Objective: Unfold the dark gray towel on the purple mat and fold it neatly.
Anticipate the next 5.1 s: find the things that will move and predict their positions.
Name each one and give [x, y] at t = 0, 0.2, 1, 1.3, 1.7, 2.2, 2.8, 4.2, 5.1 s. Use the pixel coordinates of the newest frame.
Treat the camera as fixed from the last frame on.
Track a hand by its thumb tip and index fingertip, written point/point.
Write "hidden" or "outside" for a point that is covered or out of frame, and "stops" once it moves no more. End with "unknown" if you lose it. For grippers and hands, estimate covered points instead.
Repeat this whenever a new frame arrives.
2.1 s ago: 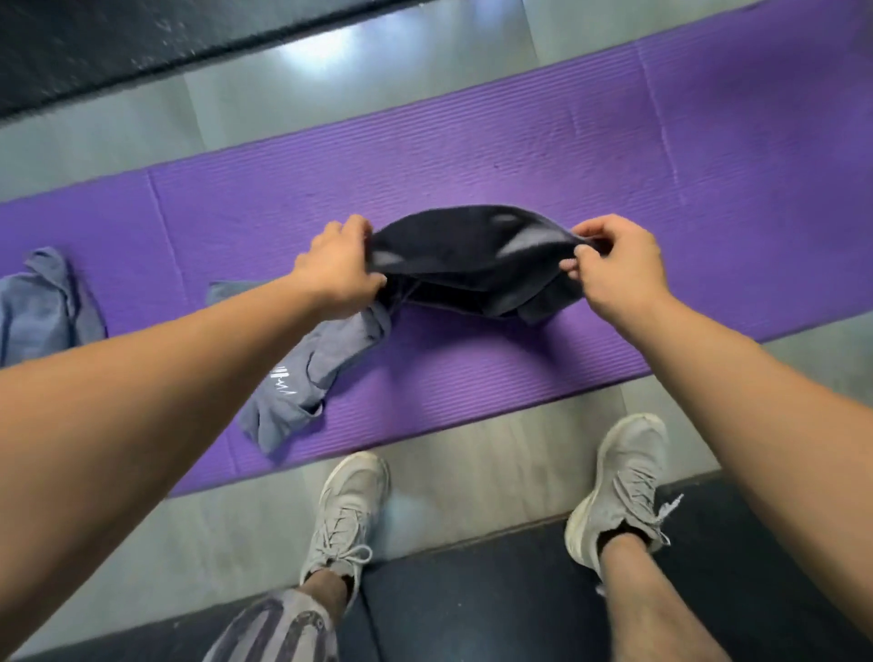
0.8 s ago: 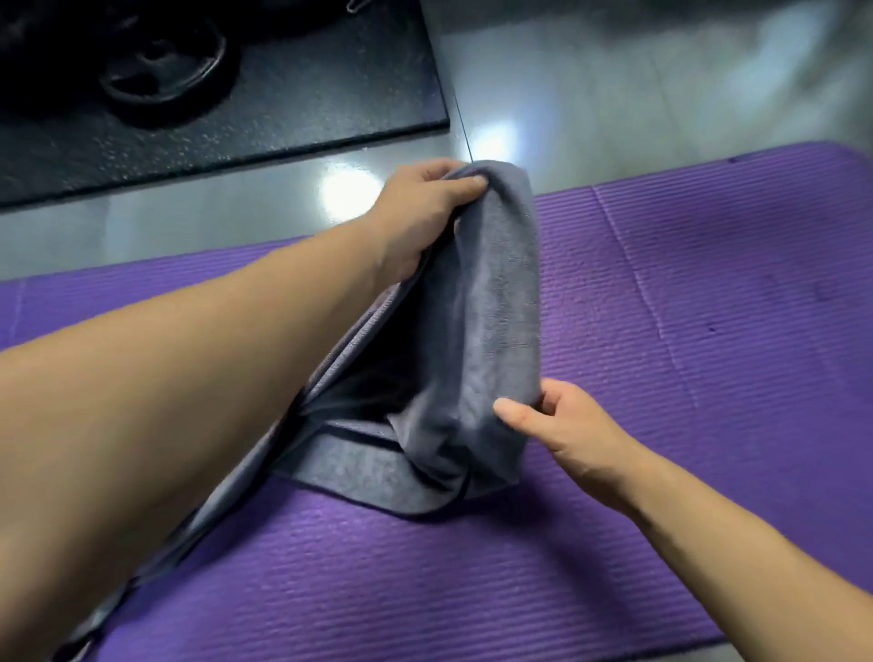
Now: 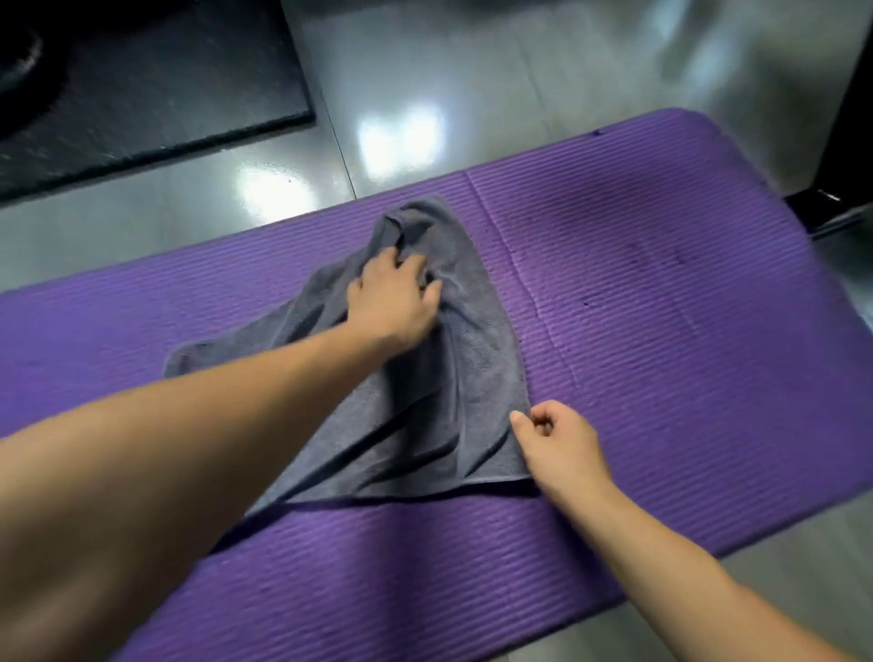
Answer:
dark gray towel with white logo: [389, 403] [369, 408] [310, 452] [308, 455] [289, 436] [224, 458] [196, 462] [107, 441] [86, 446]
left hand: [438, 280]/[423, 259] [447, 314]/[430, 275] [254, 348]/[215, 347] [196, 374]/[170, 392] [134, 357]/[118, 362] [12, 388]/[18, 392] outside outside outside
right hand: [514, 412]/[524, 433] [536, 399]/[534, 424] [354, 336]/[354, 298] [330, 326]/[334, 280] [342, 310]/[355, 261] [105, 345]/[120, 319] [90, 333]/[104, 335] outside outside

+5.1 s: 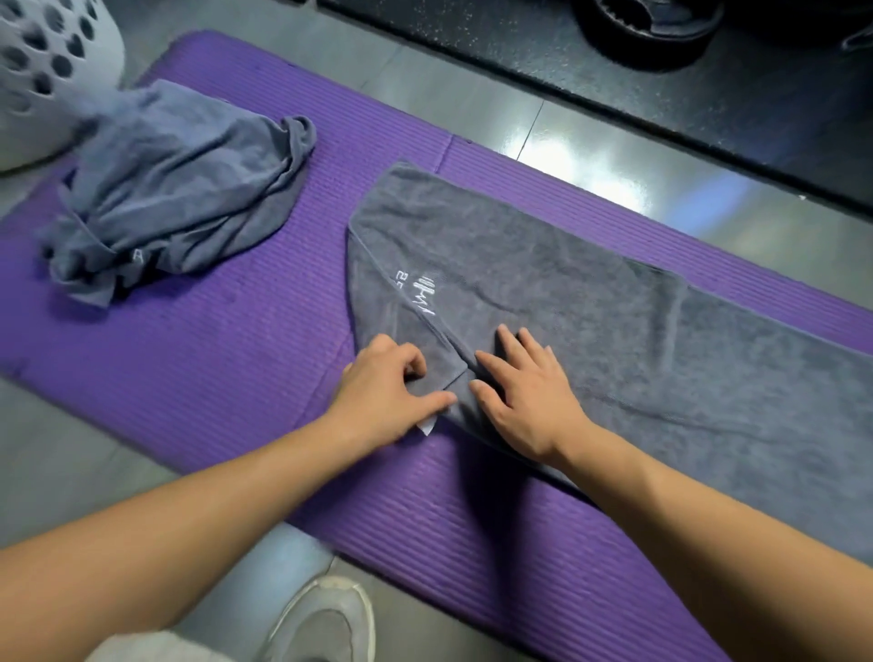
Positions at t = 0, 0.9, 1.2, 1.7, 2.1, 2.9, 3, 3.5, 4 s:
dark gray towel with white logo: [634, 369] [625, 384] [610, 387] [629, 389] [604, 398] [618, 386] stops
left hand: [453, 399]/[422, 380] [241, 380]/[237, 371] [280, 367]/[275, 372] [287, 388]/[243, 387] [512, 258]/[522, 256] [563, 207]/[556, 181] [597, 252]/[598, 229] [546, 510]/[541, 488] [535, 499]/[525, 494]
right hand: [476, 380]/[474, 350] [473, 426]/[478, 363] [459, 423]/[469, 360] [531, 366]/[533, 339] [769, 351]/[771, 339] [796, 315]/[802, 303] [790, 351]/[790, 344] [700, 598]/[711, 580] [730, 597]/[735, 607]

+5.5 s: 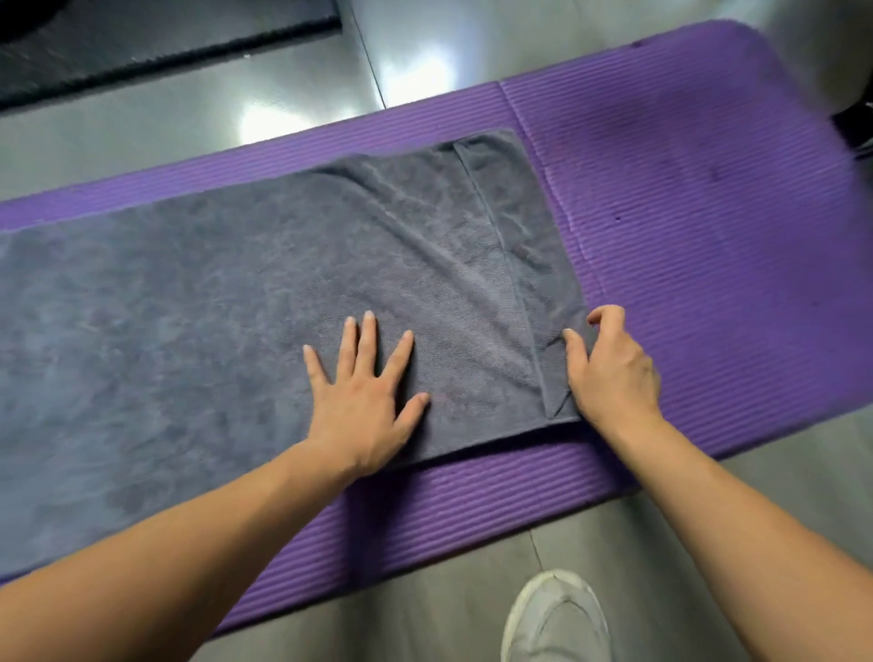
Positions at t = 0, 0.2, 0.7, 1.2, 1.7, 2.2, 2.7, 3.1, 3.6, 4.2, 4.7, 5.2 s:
dark gray towel with white logo: [273, 328] [279, 329] [264, 345] [276, 354] [297, 348] [297, 348] [240, 367] [224, 371] [273, 333] [394, 302] [397, 328] [397, 336]
left hand: [425, 391]/[404, 331] [439, 397]/[407, 334] [377, 314]/[330, 266] [360, 279]/[285, 246] [232, 291]/[192, 237] outside outside outside outside [492, 339]/[489, 353] [632, 372]/[626, 378] [635, 371]/[629, 369]
right hand: [569, 333]/[593, 326] [572, 343]/[589, 316] [526, 180]/[542, 171] [511, 128]/[536, 112] [384, 286]/[389, 248] outside/[6, 319] outside outside outside [449, 82]/[403, 81] [526, 107]/[515, 89] [540, 132]/[519, 111]

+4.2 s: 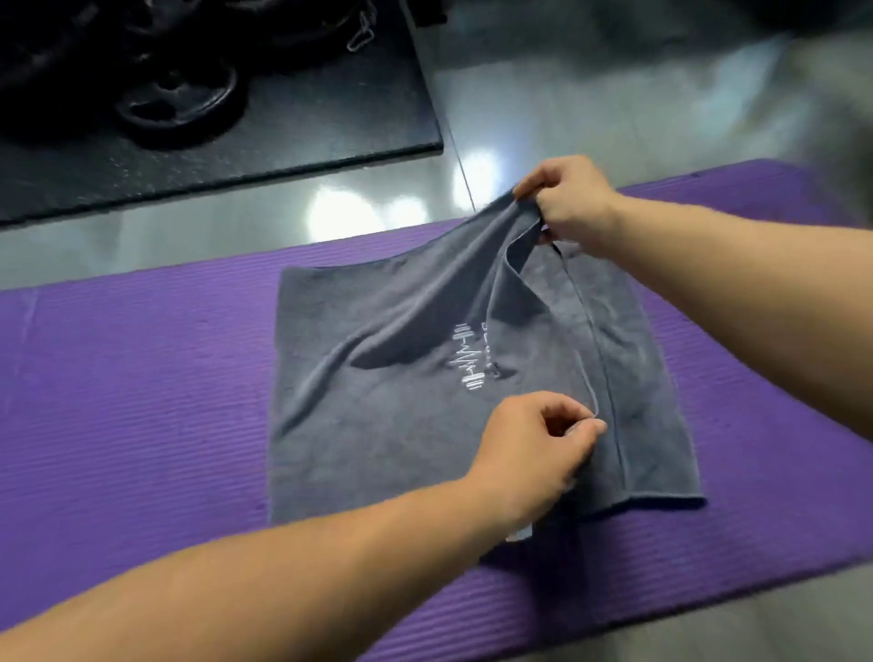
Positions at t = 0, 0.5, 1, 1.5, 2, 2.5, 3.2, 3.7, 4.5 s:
dark gray towel with white logo: [457, 375] [455, 400] [453, 408] [479, 419] [476, 416] [477, 403] [480, 382] [480, 387] [505, 418]
left hand: [595, 426]/[595, 439] [725, 471]/[718, 477] [720, 470]/[711, 467] [369, 276]/[365, 260] [322, 260]/[312, 265] [333, 383]/[326, 417] [330, 459]/[333, 498] [366, 480]/[329, 501] [360, 534]/[351, 533]
right hand: [551, 205]/[515, 203] [606, 223]/[594, 207] [613, 241]/[594, 223] [604, 247]/[601, 228] [600, 246]/[611, 227] [593, 257]/[617, 232] [655, 414]/[680, 437] [686, 429]/[713, 436] [325, 277]/[326, 263]

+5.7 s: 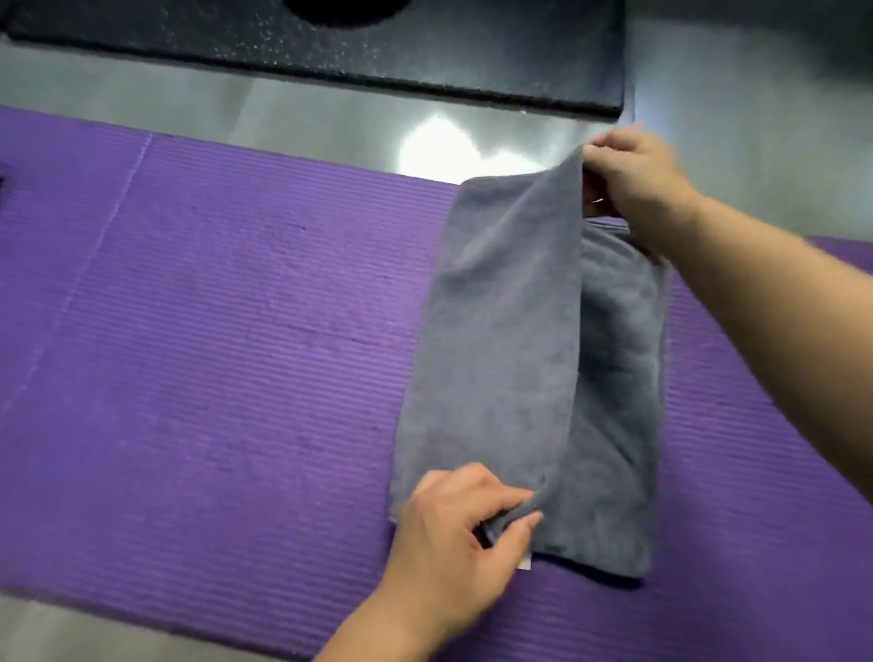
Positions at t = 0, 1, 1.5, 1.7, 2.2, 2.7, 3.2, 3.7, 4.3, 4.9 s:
dark gray towel with white logo: [525, 369] [568, 394] [559, 394] [543, 393] [575, 400] [562, 396] [569, 404] [564, 409] [551, 411] [551, 411]
left hand: [533, 513]/[534, 502] [534, 410]/[516, 380] [502, 316]/[485, 314] [463, 328]/[447, 344] [433, 425]/[416, 403] [394, 416]/[373, 420] [381, 426]/[365, 434] [385, 429]/[365, 447] [507, 392]/[505, 340] [494, 450]/[488, 393]
right hand: [577, 158]/[576, 168] [662, 291]/[702, 261] [619, 458]/[657, 455] [624, 455]/[641, 448] [687, 339]/[698, 314] [726, 493]/[740, 502] [751, 508]/[762, 525] [735, 492]/[749, 507] [581, 359]/[589, 310] [579, 456]/[592, 403]

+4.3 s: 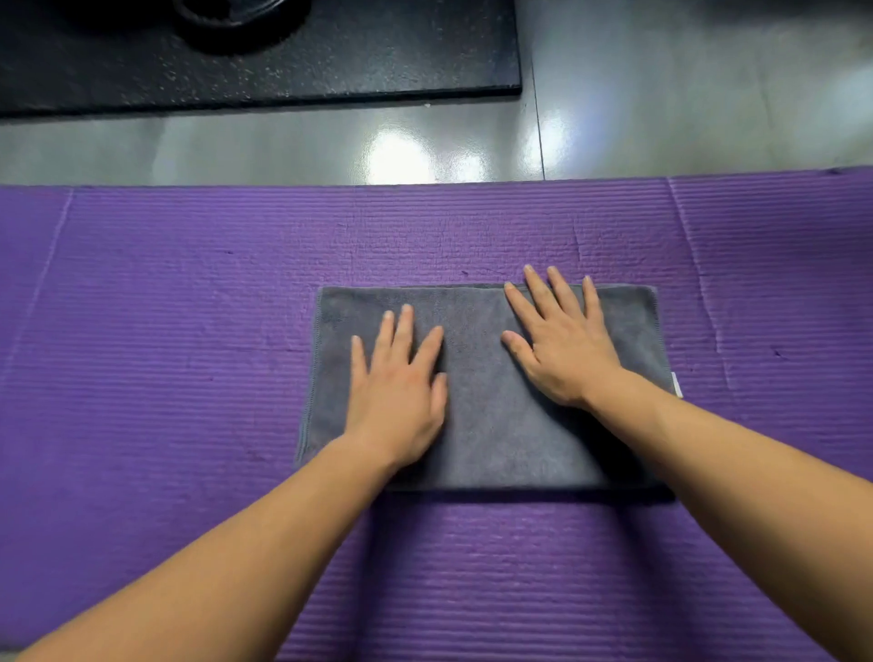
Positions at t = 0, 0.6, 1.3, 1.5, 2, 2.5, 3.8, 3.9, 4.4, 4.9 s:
dark gray towel with white logo: [487, 386] [487, 386] [487, 386] [487, 386] [487, 383] [497, 335] [481, 328] stops
left hand: [438, 375]/[433, 327] [438, 434]/[428, 381] [436, 498]/[435, 462] [437, 504]/[435, 463] [430, 482]/[431, 464] [419, 300]/[405, 298] [452, 326]/[455, 290] [466, 344]/[465, 302] [382, 339]/[367, 293] [351, 331]/[306, 302]
right hand: [506, 331]/[512, 283] [520, 425]/[528, 372] [541, 496]/[547, 470] [550, 494]/[558, 472] [558, 459]/[567, 461] [555, 303]/[566, 308] [494, 344]/[500, 301] [497, 346]/[501, 300] [543, 329]/[557, 282] [528, 339]/[540, 290]

